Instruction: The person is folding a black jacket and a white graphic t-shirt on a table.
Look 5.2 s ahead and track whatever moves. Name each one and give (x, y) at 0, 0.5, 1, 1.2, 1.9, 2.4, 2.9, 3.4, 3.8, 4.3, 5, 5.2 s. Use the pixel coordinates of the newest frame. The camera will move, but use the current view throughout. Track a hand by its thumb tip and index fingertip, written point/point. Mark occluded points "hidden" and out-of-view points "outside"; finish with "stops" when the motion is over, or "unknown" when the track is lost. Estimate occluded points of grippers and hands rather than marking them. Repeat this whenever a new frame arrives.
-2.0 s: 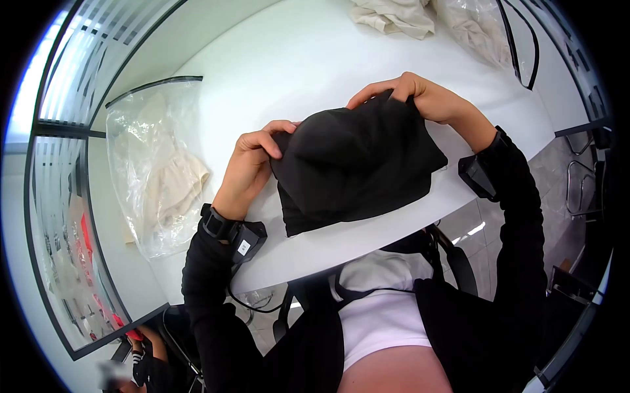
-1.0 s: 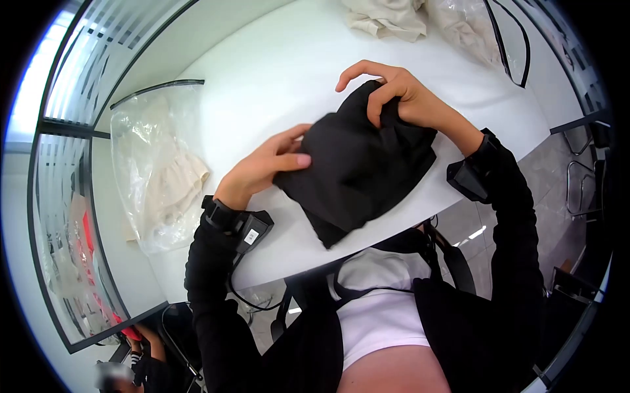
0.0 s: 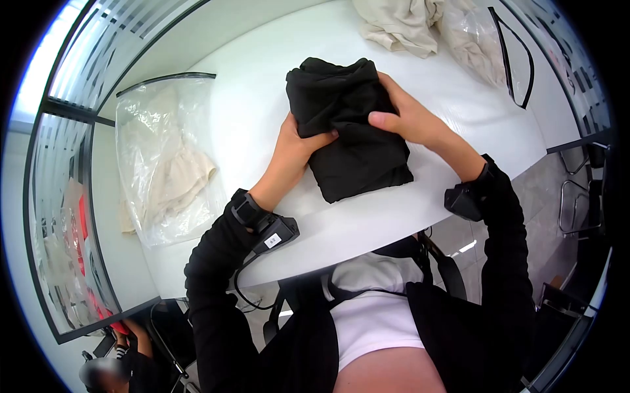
black jacket: (350, 133) (351, 132) (348, 136) (346, 138) (344, 145) (348, 138) (358, 123) (336, 121) hidden hidden hidden hidden
white graphic t-shirt: (398, 23) (398, 23) (398, 23) (398, 23) (398, 23) (398, 23) (398, 23) (398, 23) (398, 23) (398, 7) (316, 95) (307, 146)
left hand: (337, 133)/(322, 105) (337, 129)/(323, 100) (323, 141)/(323, 107) (313, 144)/(323, 115) (315, 136)/(316, 146) (308, 130)/(311, 142) (316, 119)/(311, 97) (260, 109)/(269, 83) (67, 104)/(85, 63) (258, 100)/(268, 105) (254, 102)/(262, 96) (239, 105)/(245, 94)
right hand: (363, 115)/(363, 76) (363, 121)/(365, 83) (371, 125)/(355, 90) (380, 125)/(353, 88) (390, 125)/(376, 131) (363, 135)/(357, 94) (374, 122)/(365, 78) (379, 81)/(364, 78) (374, 96)/(367, 101) (392, 49)/(396, 28) (378, 149)/(377, 146) (374, 154)/(367, 158)

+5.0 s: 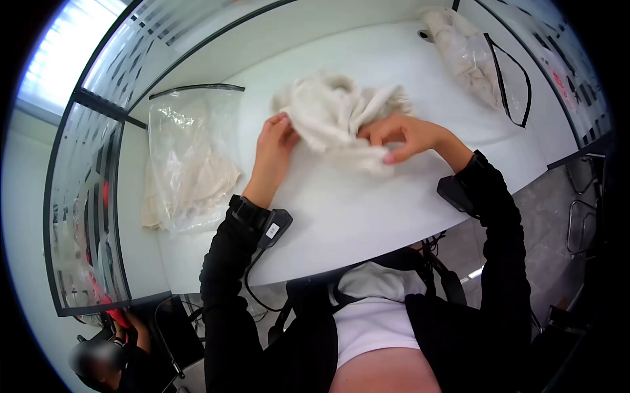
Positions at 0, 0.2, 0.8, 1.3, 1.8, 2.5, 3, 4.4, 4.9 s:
white graphic t-shirt: (335, 116) (326, 158) (337, 145) (311, 157) (339, 140) (353, 142) (332, 136) hidden hidden
left hand: (281, 119)/(288, 114) (268, 120)/(273, 111) (274, 133)/(273, 109) (219, 116)/(207, 79) (292, 137)/(282, 111) (352, 97)/(375, 85) (283, 85)/(279, 73) unknown
right hand: (385, 163)/(385, 161) (382, 166)/(375, 170) (382, 122)/(388, 117) (405, 74)/(385, 61) (379, 163)/(364, 150) (387, 194)/(359, 179) (372, 171)/(363, 160) unknown

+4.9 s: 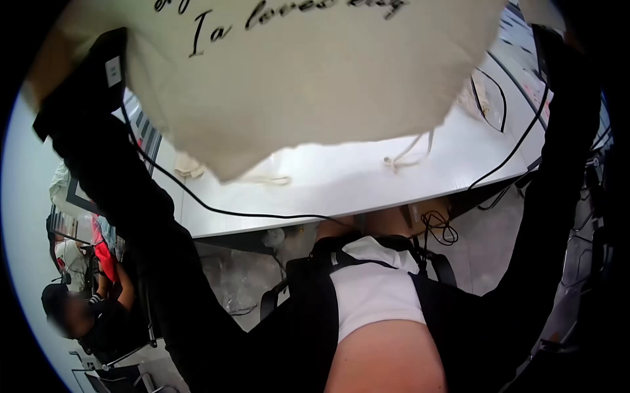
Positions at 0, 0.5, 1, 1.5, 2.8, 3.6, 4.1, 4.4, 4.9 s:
white graphic t-shirt: hidden (369, 112) (366, 137) (369, 135) (368, 133) (366, 139) (364, 136) (365, 137) (370, 145)

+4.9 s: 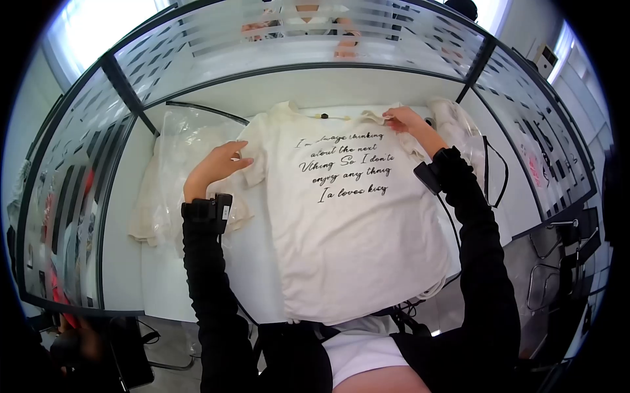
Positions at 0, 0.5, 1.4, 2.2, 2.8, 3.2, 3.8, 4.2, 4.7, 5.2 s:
left hand: (251, 160)/(245, 144) (253, 159)/(246, 141) (304, 169)/(327, 133) (315, 167)/(334, 135) (318, 183)/(329, 164) (318, 183)/(329, 164) (268, 168)/(268, 161) (279, 161)/(285, 149) (283, 159)/(279, 153) (265, 151)/(263, 149)
right hand: (385, 111)/(383, 114) (381, 111)/(383, 104) (398, 147)/(398, 138) (400, 131)/(391, 120) (407, 156)/(410, 147) (405, 141)/(409, 140) (400, 149)/(397, 146) stops

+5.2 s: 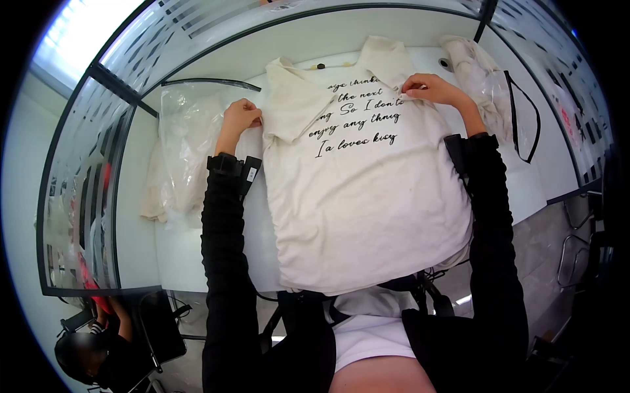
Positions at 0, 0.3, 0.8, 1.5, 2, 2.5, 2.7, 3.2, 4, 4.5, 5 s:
left hand: (260, 112)/(257, 110) (271, 113)/(270, 96) (266, 117)/(269, 102) (300, 61)/(306, 55) (322, 65)/(323, 61) (322, 74)/(318, 70) (327, 71)/(323, 67) (331, 70)/(329, 63) (330, 71)/(328, 69) stops
right hand: (409, 93)/(406, 91) (409, 93)/(405, 91) (409, 93)/(406, 92) (410, 89)/(408, 87) (353, 49)/(353, 49) (351, 70)/(352, 66) (351, 66)/(353, 63) (346, 66)/(347, 61) (348, 67)/(350, 64) (349, 70)/(353, 67) (351, 72)/(351, 69)

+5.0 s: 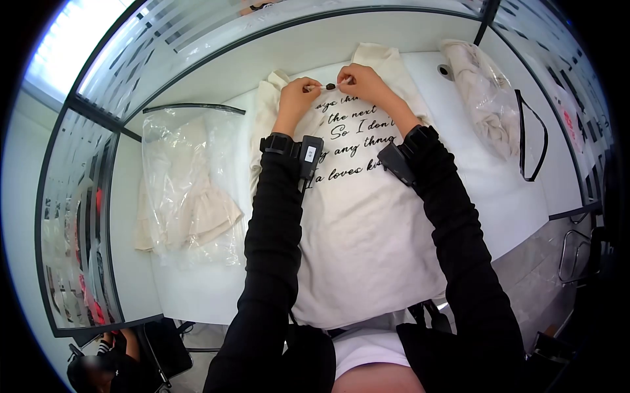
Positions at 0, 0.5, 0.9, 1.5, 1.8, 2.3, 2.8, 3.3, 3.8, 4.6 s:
white graphic t-shirt: (356, 193) (357, 192) (356, 193) (356, 193) (357, 193) (357, 193) (355, 191) (340, 238) (355, 235) (358, 270)
left hand: (320, 91)/(317, 87) (324, 91)/(320, 89) (324, 90)/(320, 89) (322, 92)/(319, 90) (322, 94)/(319, 91) (322, 93)/(320, 90) (324, 93)/(315, 82) (294, 288)/(311, 278) (294, 321)/(308, 325) (273, 321)/(268, 317)
right hand: (342, 87)/(342, 83) (340, 85)/(340, 82) (339, 84)/(340, 83) (339, 90)/(340, 87) (340, 91)/(341, 86) (340, 90)/(340, 85) (340, 91)/(334, 76) (424, 222)/(409, 206) (462, 286)/(449, 285) (448, 296)/(448, 294)

